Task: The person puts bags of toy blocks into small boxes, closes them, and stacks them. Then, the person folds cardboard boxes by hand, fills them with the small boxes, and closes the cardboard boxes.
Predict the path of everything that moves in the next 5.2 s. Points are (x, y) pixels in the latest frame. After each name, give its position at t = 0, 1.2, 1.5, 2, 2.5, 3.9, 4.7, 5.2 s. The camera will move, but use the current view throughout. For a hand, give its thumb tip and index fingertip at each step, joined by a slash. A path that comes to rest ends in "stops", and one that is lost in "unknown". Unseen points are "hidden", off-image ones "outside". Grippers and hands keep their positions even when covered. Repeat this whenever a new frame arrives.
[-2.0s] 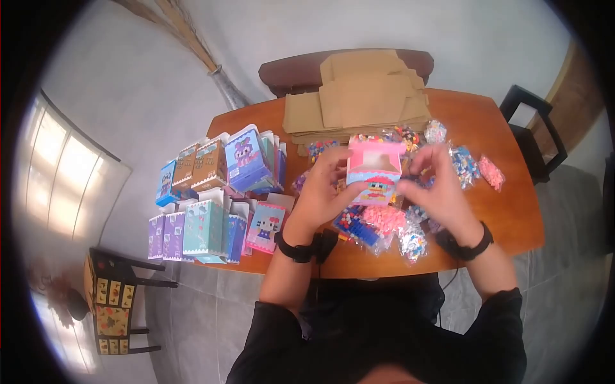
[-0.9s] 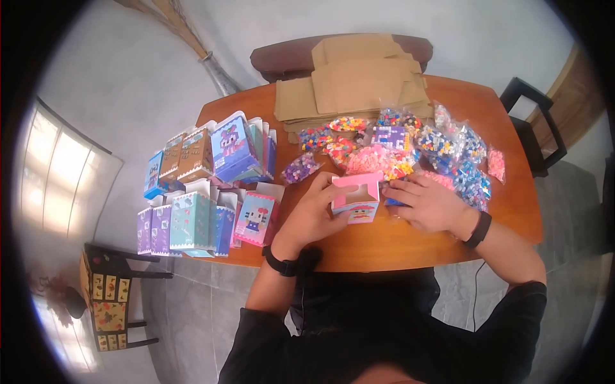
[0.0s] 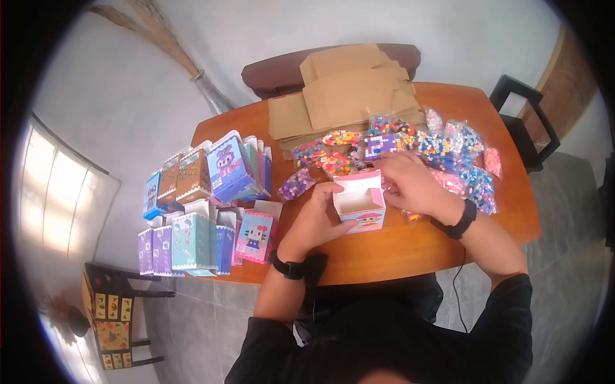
pink box with duck picture: (360, 203) (368, 202) (369, 201) (370, 210) (369, 211) (357, 192) (493, 127) (491, 130)
left hand: (355, 223)/(341, 190) (359, 228)/(348, 195) (359, 225)/(357, 191) (360, 221)/(359, 190) (357, 221)/(363, 200) (339, 203)/(314, 160) (335, 195)/(331, 180) (336, 191)/(334, 181)
right hand: (386, 193)/(377, 171) (376, 198)/(387, 183) (385, 196)/(386, 168) (380, 213)/(374, 192) (378, 215)/(379, 206) (379, 219)/(372, 178) (502, 131)/(499, 135) (501, 113)/(508, 108)

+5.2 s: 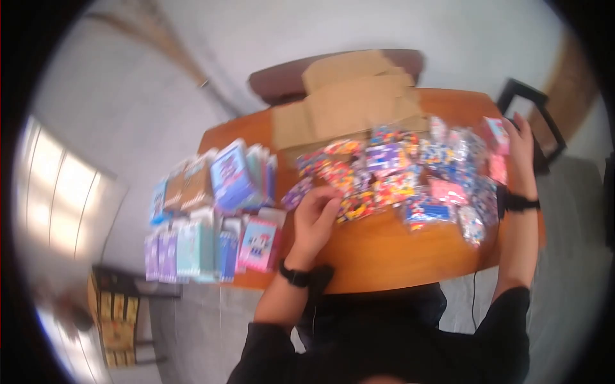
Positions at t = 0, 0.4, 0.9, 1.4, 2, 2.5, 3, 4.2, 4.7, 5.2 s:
pink Hello Kitty box: (258, 243) (247, 246) (332, 231) (347, 227) (323, 220) (327, 219) (354, 227) (350, 235) stops
bag of yellow, blue, red and black blocks: (357, 205) (357, 205) (357, 205) (357, 205) (362, 209) (369, 157) (340, 209) (333, 223) (343, 213) (336, 211)
left hand: (337, 201)/(335, 191) (288, 242)/(270, 223) (344, 255)/(322, 210) (343, 218)/(337, 189) (289, 215)/(312, 201) (284, 219)/(316, 203) (314, 211)/(340, 200) (327, 217)/(347, 209) (313, 217)/(341, 201) (316, 223)/(344, 205)
right hand: (506, 119)/(513, 113) (385, 198)/(377, 182) (361, 241)/(350, 211) (369, 246)/(358, 226) (369, 215)/(357, 203) (378, 175)/(380, 148) (358, 214)/(355, 202) (352, 231)/(327, 209) (359, 221)/(351, 203) (352, 227)/(356, 215)

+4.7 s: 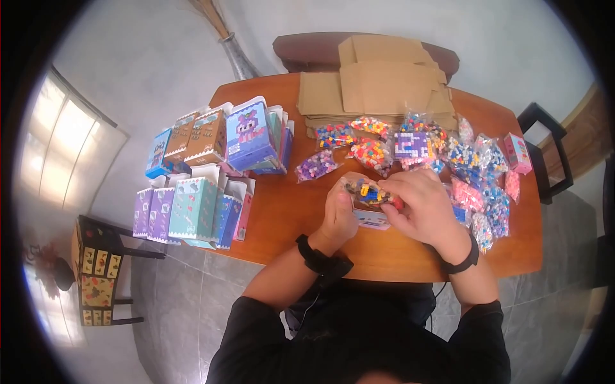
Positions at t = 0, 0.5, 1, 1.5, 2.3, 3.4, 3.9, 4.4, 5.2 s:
pink Hello Kitty box: (372, 216) (373, 217) (374, 214) (373, 204) (375, 202) (375, 200) (364, 189) (529, 128) (523, 149)
left hand: (341, 193)/(368, 182) (343, 200)/(370, 187) (345, 196)/(373, 179) (347, 197)/(366, 177) (366, 198)/(369, 183) (373, 207)/(374, 175) (347, 185)/(331, 149) (345, 181)/(350, 161) (352, 180)/(358, 171)
right hand: (387, 206)/(385, 186) (379, 211)/(387, 200) (383, 204)/(391, 183) (400, 191)/(403, 180) (392, 208)/(392, 190) (389, 218)/(391, 199) (388, 213)/(389, 173) (543, 143)/(538, 140) (540, 148)/(548, 156)

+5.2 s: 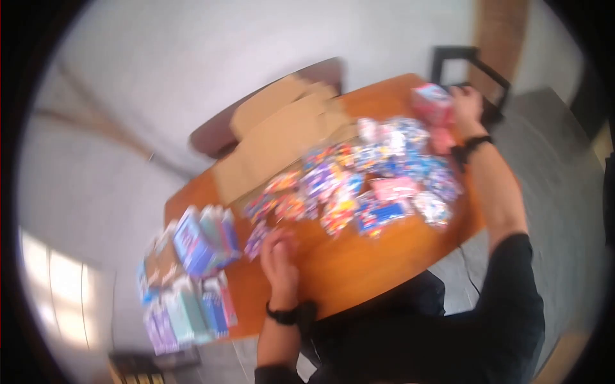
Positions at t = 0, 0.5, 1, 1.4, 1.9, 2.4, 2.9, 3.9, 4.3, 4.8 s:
teal printed box: (186, 313) (186, 313) (192, 303) (197, 316) (320, 232) (316, 240) (310, 240) (324, 252) (318, 243) (319, 241)
bag of red, yellow and white blocks: (338, 215) (338, 215) (338, 215) (338, 215) (337, 218) (336, 221) (335, 224) (305, 243) (315, 232) (324, 230)
left hand: (276, 243)/(281, 231) (206, 299)/(180, 297) (205, 322)/(185, 318) (210, 334)/(189, 333) (311, 254)/(290, 239) (307, 259)/(295, 246) (304, 261)/(287, 244) (308, 261)/(289, 238) (309, 263)/(289, 241) (311, 264)/(293, 242)
right hand: (450, 88)/(464, 88) (336, 195)/(328, 164) (330, 207)/(321, 195) (323, 222)/(314, 208) (321, 240)/(312, 195) (317, 226)/(310, 206) (345, 230)/(323, 209) (298, 253)/(282, 238) (313, 248)/(294, 225) (324, 247)/(310, 213)

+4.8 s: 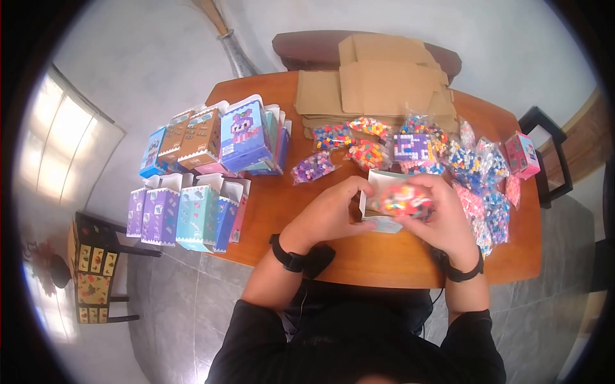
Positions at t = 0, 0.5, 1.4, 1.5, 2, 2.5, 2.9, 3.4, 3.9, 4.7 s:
teal printed box: (382, 206) (385, 203) (379, 204) (377, 206) (377, 204) (418, 145) (542, 130) (529, 147) stops
bag of red, yellow and white blocks: (405, 201) (386, 203) hidden hidden hidden hidden hidden hidden hidden hidden
left hand: (373, 226)/(370, 193) (376, 222)/(370, 161) (372, 212)/(384, 193) (375, 214)/(386, 195) (373, 209)/(373, 199) (347, 192)/(332, 151) (360, 185)/(357, 166) (357, 182)/(356, 170) (362, 185)/(362, 174) (215, 243)/(195, 230)
right hand: (399, 217)/(412, 177) (409, 201)/(412, 159) (399, 212)/(396, 198) (400, 212)/(398, 201) (395, 216)/(396, 180) (456, 170)/(451, 146) (552, 143)/(548, 143) (542, 155)/(538, 158) (556, 140)/(561, 139) (423, 178)/(411, 177)

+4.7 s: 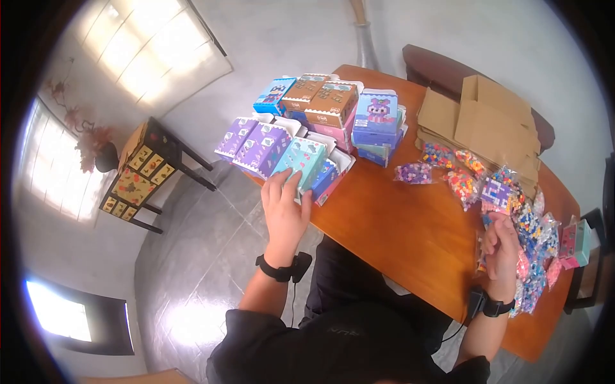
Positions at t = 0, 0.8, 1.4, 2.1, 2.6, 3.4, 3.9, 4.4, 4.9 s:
teal printed box: (300, 163) (489, 215) (480, 220) (470, 223) (469, 222) (464, 223) (462, 223) stops
bag of blocks with purple and white plate: (496, 194) (496, 194) (496, 194) (496, 194) (496, 194) (496, 194) (495, 193) (516, 187) (472, 216)
left hand: (309, 195)/(299, 174) (464, 232)/(485, 197) (451, 235)/(471, 201) (449, 259)/(477, 215) (455, 227)/(462, 207) (450, 234)/(455, 206) (447, 232)/(453, 201) (450, 233)/(456, 202) (449, 230)/(457, 198)
right hand: (501, 219)/(492, 215) (515, 220)/(513, 204) (511, 218)/(504, 209) (505, 218)/(496, 201) (464, 237)/(490, 197) (472, 225)/(479, 206) (512, 212)/(518, 193) (530, 197)/(532, 185) (487, 219)/(487, 204)

